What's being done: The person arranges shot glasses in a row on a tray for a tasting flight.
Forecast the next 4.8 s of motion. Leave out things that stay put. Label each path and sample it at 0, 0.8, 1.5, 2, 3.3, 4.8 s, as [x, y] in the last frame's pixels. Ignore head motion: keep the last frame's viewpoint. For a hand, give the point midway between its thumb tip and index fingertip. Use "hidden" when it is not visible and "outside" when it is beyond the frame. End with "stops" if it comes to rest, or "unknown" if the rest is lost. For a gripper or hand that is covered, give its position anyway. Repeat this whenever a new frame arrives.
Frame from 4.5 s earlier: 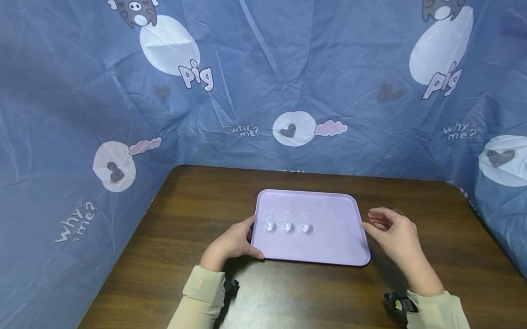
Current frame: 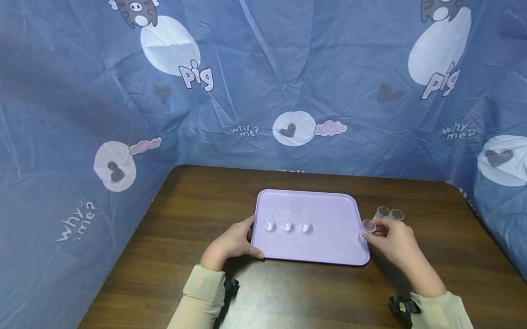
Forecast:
clear shot glass: [367, 229] [340, 225] [326, 224] [323, 225] stops
right hand: [358, 228] [333, 223] [320, 222] [318, 223] [323, 221] [368, 209]

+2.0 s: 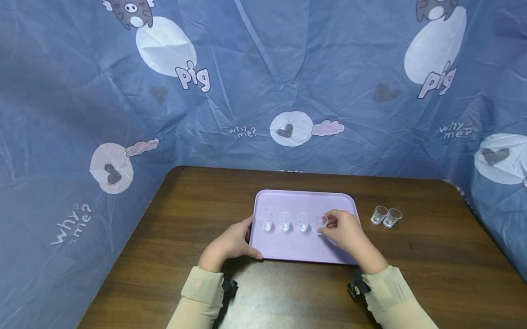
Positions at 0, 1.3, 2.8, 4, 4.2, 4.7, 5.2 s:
right hand: [316, 223] [322, 220] [366, 209] [386, 209] [387, 209] [390, 211] [389, 217]

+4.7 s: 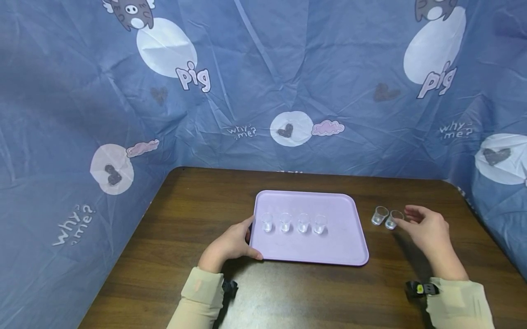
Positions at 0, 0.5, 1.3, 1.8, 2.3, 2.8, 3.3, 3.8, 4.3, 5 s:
clear shot glass: [394, 219] [393, 219] [393, 219] [394, 220] [396, 218] [393, 215] [387, 215] [374, 217] [359, 219] [344, 222]
right hand: [390, 211] [389, 217] [386, 218] [386, 218] [388, 215] [385, 212] [379, 213] [366, 213] [351, 216] [338, 219]

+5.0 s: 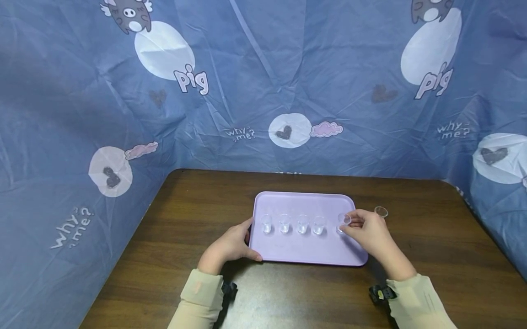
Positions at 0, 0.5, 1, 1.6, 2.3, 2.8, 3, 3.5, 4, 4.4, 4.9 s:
right hand: [337, 220] [332, 223] [332, 223] [339, 220] [358, 212] [369, 207] [372, 207] [376, 209] [374, 212] [372, 215] [370, 215]

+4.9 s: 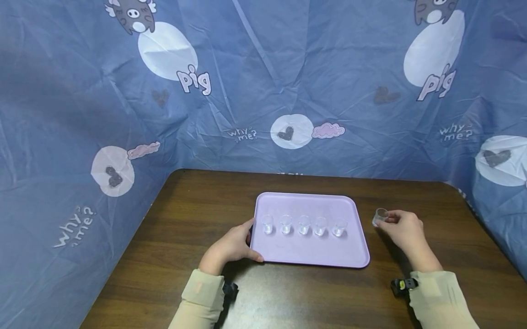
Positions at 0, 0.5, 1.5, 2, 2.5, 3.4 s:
clear shot glass: [380, 218] [379, 217] [369, 218] [362, 222] [357, 226] [357, 228]
right hand: [372, 217] [371, 215] [361, 215] [353, 221] [350, 224] [351, 226]

